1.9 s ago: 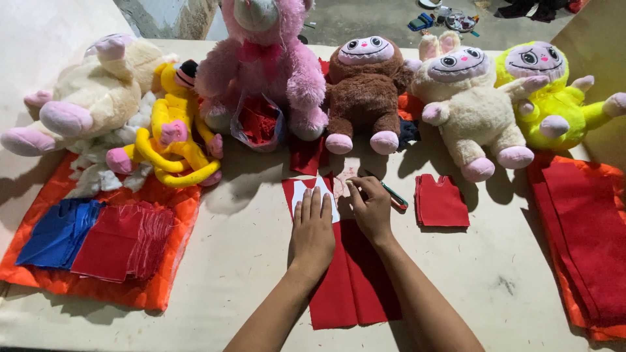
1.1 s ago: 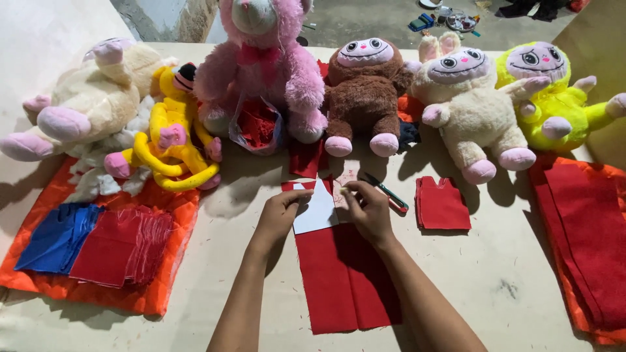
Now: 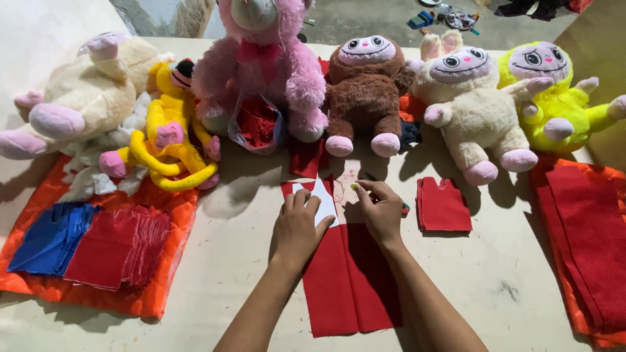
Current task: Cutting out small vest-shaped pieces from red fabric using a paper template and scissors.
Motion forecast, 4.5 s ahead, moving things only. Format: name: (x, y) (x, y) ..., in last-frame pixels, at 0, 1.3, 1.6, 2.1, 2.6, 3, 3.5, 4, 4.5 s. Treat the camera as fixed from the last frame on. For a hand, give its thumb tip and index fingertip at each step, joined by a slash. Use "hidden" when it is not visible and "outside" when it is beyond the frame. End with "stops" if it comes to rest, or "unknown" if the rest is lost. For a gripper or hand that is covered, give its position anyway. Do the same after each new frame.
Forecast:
small yellow tailor's chalk: (355, 186) (348, 191) (348, 191) (341, 204) (338, 211) hidden hidden hidden hidden
right hand: (356, 187)/(355, 181) (349, 191)/(351, 187) (348, 191)/(350, 187) (342, 205)/(342, 200) (341, 209)/(338, 207) (340, 209)/(337, 208) (337, 199)/(336, 198) (337, 192)/(336, 188) (336, 193)/(333, 191)

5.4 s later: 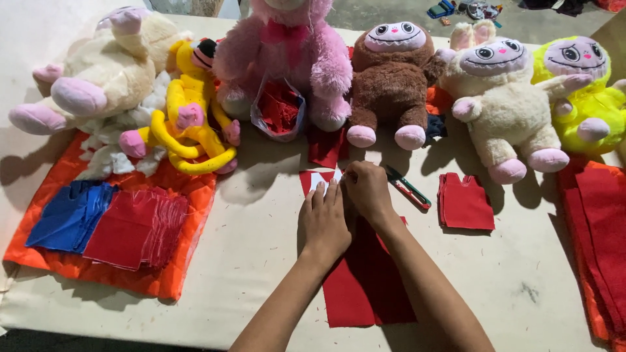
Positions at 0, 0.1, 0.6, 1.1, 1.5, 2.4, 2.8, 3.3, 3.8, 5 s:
left hand: (336, 220)/(341, 187) (335, 221)/(342, 185) (337, 222)/(340, 193) (338, 219)/(341, 189) (342, 224)/(331, 208) (350, 216)/(336, 197) (347, 219)/(332, 203) (352, 211)/(344, 194) (351, 210)/(345, 191) (351, 208)/(343, 183)
right hand: (347, 175)/(346, 174) (351, 181)/(349, 180) (343, 166)/(343, 165) (350, 172)/(345, 167) (338, 171)/(333, 175) (337, 170)/(337, 173) (334, 166)/(332, 173) (339, 172)/(337, 179) (328, 171)/(327, 174) (326, 162)/(323, 158)

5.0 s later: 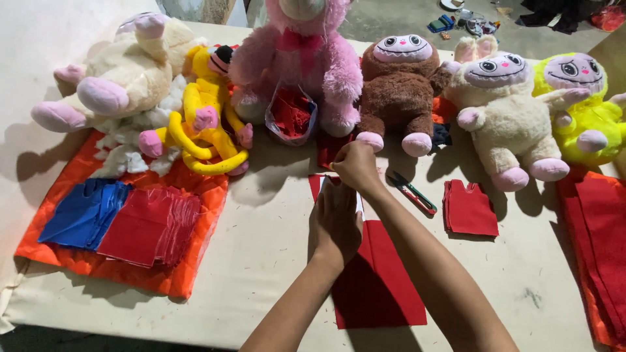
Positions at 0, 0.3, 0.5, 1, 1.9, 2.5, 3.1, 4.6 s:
white paper vest template: (326, 184) (324, 184) (325, 183) (358, 208) (360, 210) hidden hidden (342, 205)
left hand: (360, 211)/(353, 187) (366, 211)/(353, 191) (365, 211)/(355, 193) (361, 214)/(349, 201) (360, 212)/(350, 195) (362, 211)/(346, 200) (361, 214)/(346, 202) (334, 196)/(335, 187)
right hand: (335, 166)/(332, 163) (337, 175)/(333, 175) (336, 176)/(330, 176) (331, 174)/(328, 175) (316, 182)/(323, 186) (314, 194)/(325, 197) (316, 207)/(325, 210) (341, 222)/(333, 223)

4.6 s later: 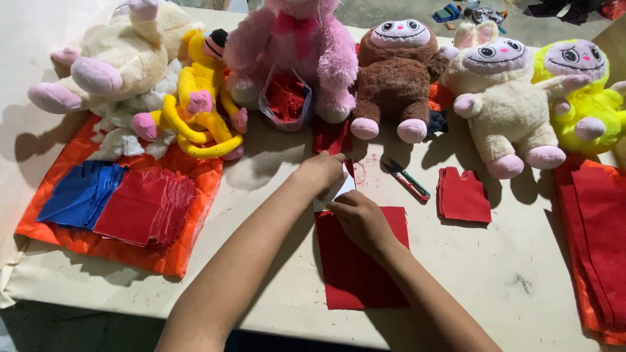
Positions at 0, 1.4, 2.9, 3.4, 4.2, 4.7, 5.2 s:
white paper vest template: (337, 192) (339, 194) (344, 189) (328, 190) (289, 168) stops
small yellow tailor's chalk: hidden hidden hidden (367, 179) (354, 185) (315, 176) (277, 168)
long notched red fabric piece: (352, 254) (352, 254) (352, 254) (352, 254) (352, 254) (352, 254) (364, 245)
left hand: (330, 183)/(331, 174) (348, 184)/(343, 178) (322, 196)/(339, 182) (317, 193)/(322, 189) (351, 188)/(352, 182) (290, 170)/(290, 159) (340, 176)/(330, 161)
right hand: (335, 207)/(326, 208) (372, 201)/(361, 202) (315, 212)/(312, 218) (371, 181)/(368, 178) (357, 188)/(357, 183) (403, 180)/(407, 174) (394, 184)/(397, 177)

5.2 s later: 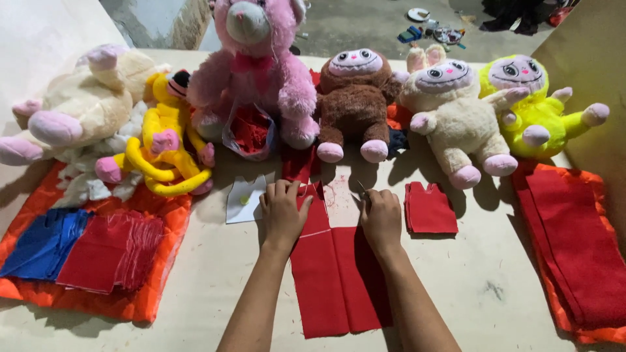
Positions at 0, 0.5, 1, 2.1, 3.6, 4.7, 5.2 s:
green and red thread snips: (366, 195) (342, 197) (356, 195) (343, 195) (332, 205) stops
long notched red fabric piece: (334, 268) (331, 264) (333, 265) (330, 259) (326, 252) stops
left hand: (311, 199)/(300, 185) (314, 199)/(306, 192) (320, 213)/(330, 205) (323, 209)/(323, 187) (324, 205)/(317, 183) (323, 204)/(312, 176) (322, 207)/(313, 184)
right hand: (364, 202)/(366, 195) (322, 208)/(330, 196) (337, 195)/(343, 204) (342, 195)/(332, 204) (339, 205)/(329, 220) stops

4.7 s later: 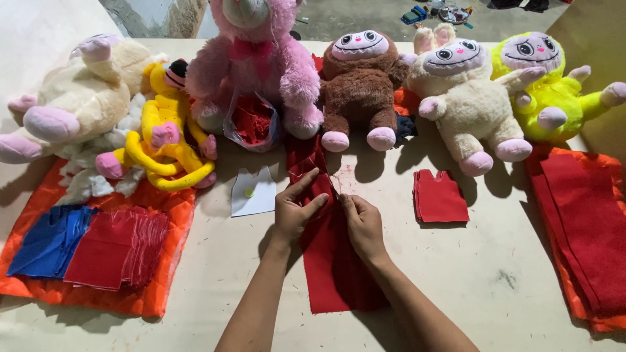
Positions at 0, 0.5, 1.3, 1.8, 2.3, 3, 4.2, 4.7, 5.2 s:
left hand: (330, 196)/(317, 167) (328, 198)/(319, 175) (327, 198)/(314, 170) (324, 197)/(311, 170) (330, 202)/(318, 174) (335, 204)/(323, 175) (336, 207)/(324, 176) (336, 214)/(323, 173) (332, 217)/(323, 174)

